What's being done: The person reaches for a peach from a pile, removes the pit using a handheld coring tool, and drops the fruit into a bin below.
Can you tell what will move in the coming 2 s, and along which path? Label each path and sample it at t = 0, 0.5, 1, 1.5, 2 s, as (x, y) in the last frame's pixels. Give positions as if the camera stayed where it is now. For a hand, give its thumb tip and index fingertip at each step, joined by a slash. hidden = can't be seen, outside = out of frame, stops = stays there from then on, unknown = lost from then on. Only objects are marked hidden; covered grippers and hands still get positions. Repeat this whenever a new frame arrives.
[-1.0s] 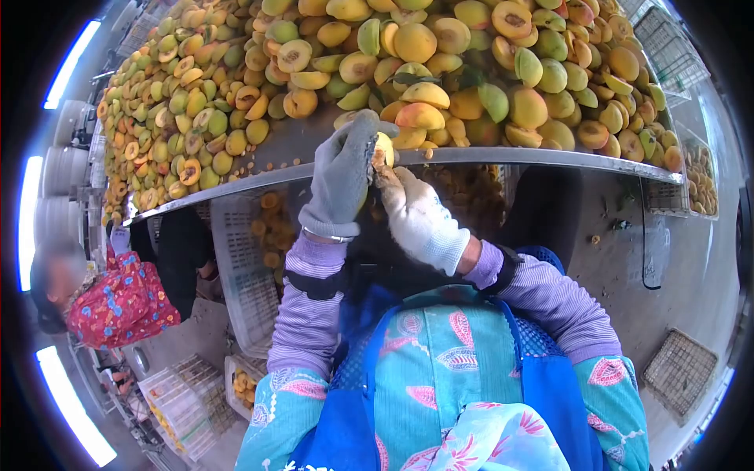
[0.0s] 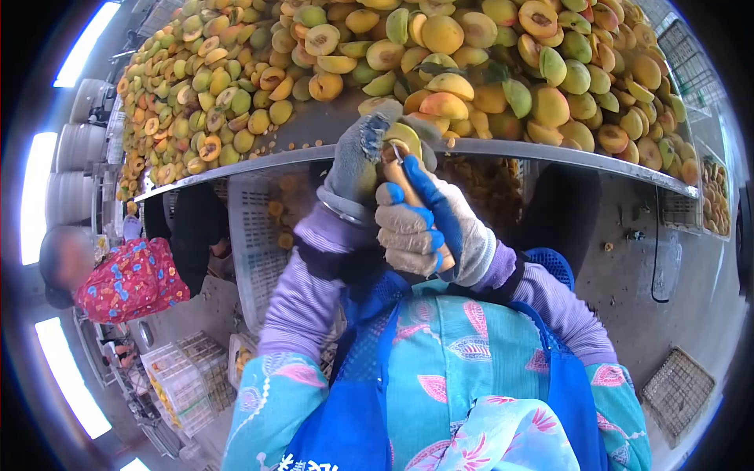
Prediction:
wooden-handled coring tool: (415, 203) (451, 180) (380, 153) (387, 146) (393, 168)
yellow-green peach half: (402, 142) (393, 90) (383, 44) stops
yellow-green peach half: (379, 110) (391, 125) (357, 120) (375, 124) (392, 128)
left hand: (384, 107)/(422, 127) (385, 96)/(359, 102) (364, 127)/(354, 95) (373, 112)/(367, 106) (377, 100)/(395, 98)
right hand: (410, 163)/(390, 203) (453, 153)/(439, 179) (380, 143)/(389, 158) (385, 137)/(390, 168) (393, 140)/(382, 179)

